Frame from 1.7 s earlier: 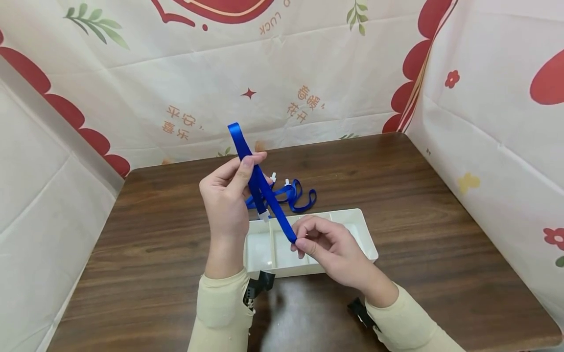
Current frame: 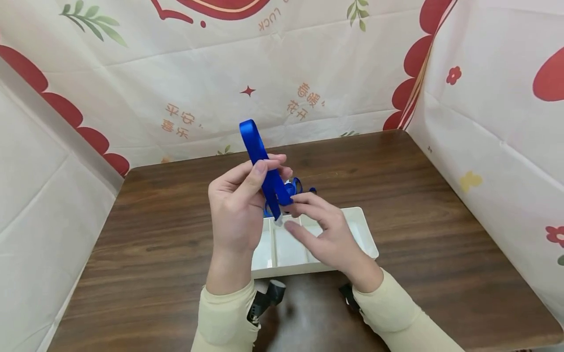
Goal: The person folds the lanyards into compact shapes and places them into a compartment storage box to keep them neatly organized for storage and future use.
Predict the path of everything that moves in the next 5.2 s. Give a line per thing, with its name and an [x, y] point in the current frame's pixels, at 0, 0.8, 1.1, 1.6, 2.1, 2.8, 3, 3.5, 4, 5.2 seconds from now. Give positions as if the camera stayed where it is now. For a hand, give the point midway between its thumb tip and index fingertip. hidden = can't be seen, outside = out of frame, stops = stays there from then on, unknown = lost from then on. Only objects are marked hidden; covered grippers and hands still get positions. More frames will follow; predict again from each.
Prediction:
blue lanyard with white clip: [268, 176] [244, 186] [248, 183] [257, 183] [246, 186] [256, 183] [256, 180] [251, 181] [251, 184] [262, 185]
left hand: [278, 162] [234, 141] [233, 140] [249, 141] [240, 132] [252, 139] [252, 138] [251, 138] [244, 140] [255, 144]
right hand: [294, 220] [289, 239] [297, 235] [299, 234] [300, 242] [302, 216] [289, 218] [285, 221] [285, 234] [298, 232]

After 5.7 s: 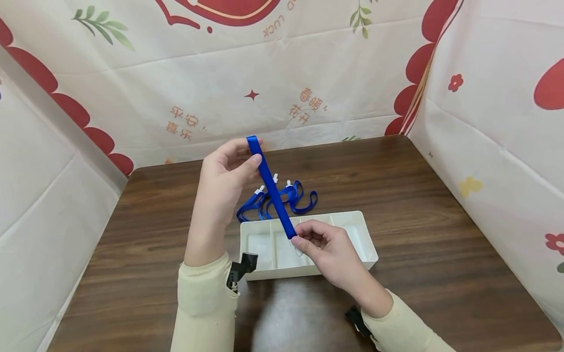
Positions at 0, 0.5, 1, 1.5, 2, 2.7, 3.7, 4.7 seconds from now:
blue lanyard with white clip: [271, 187] [278, 184] [278, 185] [279, 186] [280, 187] [300, 196] [314, 197] [293, 181]
left hand: [269, 149] [282, 154] [282, 154] [286, 155] [288, 160] [307, 175] [305, 179] [301, 160]
right hand: [301, 240] [306, 236] [299, 242] [298, 244] [299, 243] [319, 193] [326, 185] [303, 203]

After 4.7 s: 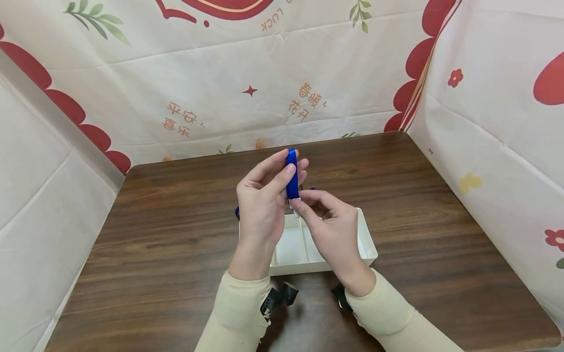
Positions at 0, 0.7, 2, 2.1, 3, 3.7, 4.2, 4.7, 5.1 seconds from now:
blue lanyard with white clip: [293, 178] [293, 177] [289, 184] [290, 184] [302, 188] [307, 192] [309, 188] [326, 202] [341, 219]
left hand: [301, 157] [297, 157] [293, 160] [292, 161] [304, 177] [312, 189] [303, 187] [278, 215] [261, 240]
right hand: [303, 200] [303, 197] [303, 210] [303, 208] [312, 192] [315, 190] [315, 186] [334, 206] [349, 220]

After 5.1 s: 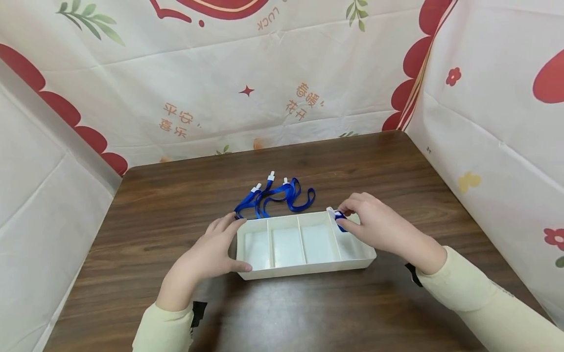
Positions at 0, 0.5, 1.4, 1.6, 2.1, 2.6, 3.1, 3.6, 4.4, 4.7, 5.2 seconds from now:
blue lanyard with white clip: [339, 220] [350, 235] [346, 240] [343, 244] [351, 244] stops
blue lanyard with white clip: [295, 195] [295, 195] [295, 195] [295, 195] [295, 195] [295, 195] [298, 193] [320, 186] [308, 185] [304, 189] [298, 188]
left hand: [258, 241] [256, 245] [257, 245] [256, 246] [254, 229] [261, 200] [274, 205] [268, 202] [272, 199] [275, 198] [282, 197]
right hand: [347, 221] [358, 239] [360, 247] [357, 247] [346, 223] [323, 201] [325, 204] [348, 188] [324, 192] [319, 200] [313, 199]

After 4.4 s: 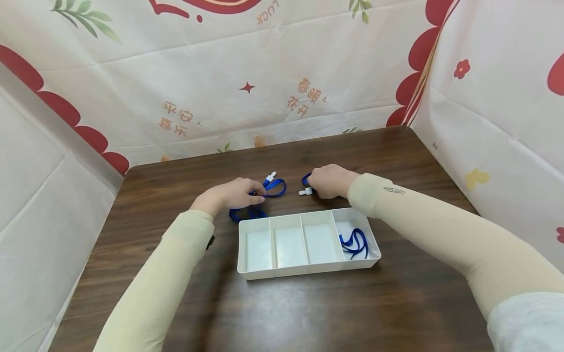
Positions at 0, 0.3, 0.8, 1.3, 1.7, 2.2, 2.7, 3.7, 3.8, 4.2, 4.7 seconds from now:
blue lanyard with white clip: [309, 184] [306, 188] [299, 190] [303, 188] [301, 189] [292, 180] [287, 174] [301, 161] [303, 157] [310, 152] [305, 147]
left hand: [274, 198] [277, 197] [284, 196] [297, 182] [298, 161] [305, 169] [307, 174] [311, 180] [316, 178] [319, 176] [315, 163]
right hand: [327, 190] [322, 199] [315, 198] [301, 183] [300, 170] [289, 152] [283, 152] [297, 101] [301, 92] [318, 78] [316, 75]

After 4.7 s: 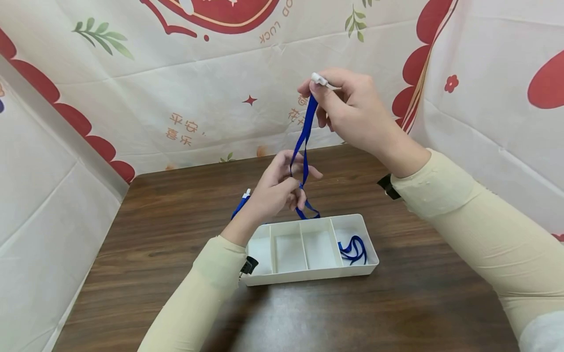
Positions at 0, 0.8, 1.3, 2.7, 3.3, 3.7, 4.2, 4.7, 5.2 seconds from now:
blue lanyard with white clip: [303, 154] [310, 152] [298, 175] [286, 179] [281, 183] [283, 191] [279, 200] [280, 203] [276, 201]
left hand: [313, 170] [312, 194] [303, 157] [294, 147] [287, 155] [289, 161] [295, 171] [289, 173] [281, 172]
right hand: [313, 90] [316, 88] [311, 151] [295, 191] [294, 193] [298, 188] [290, 203] [294, 204] [295, 206]

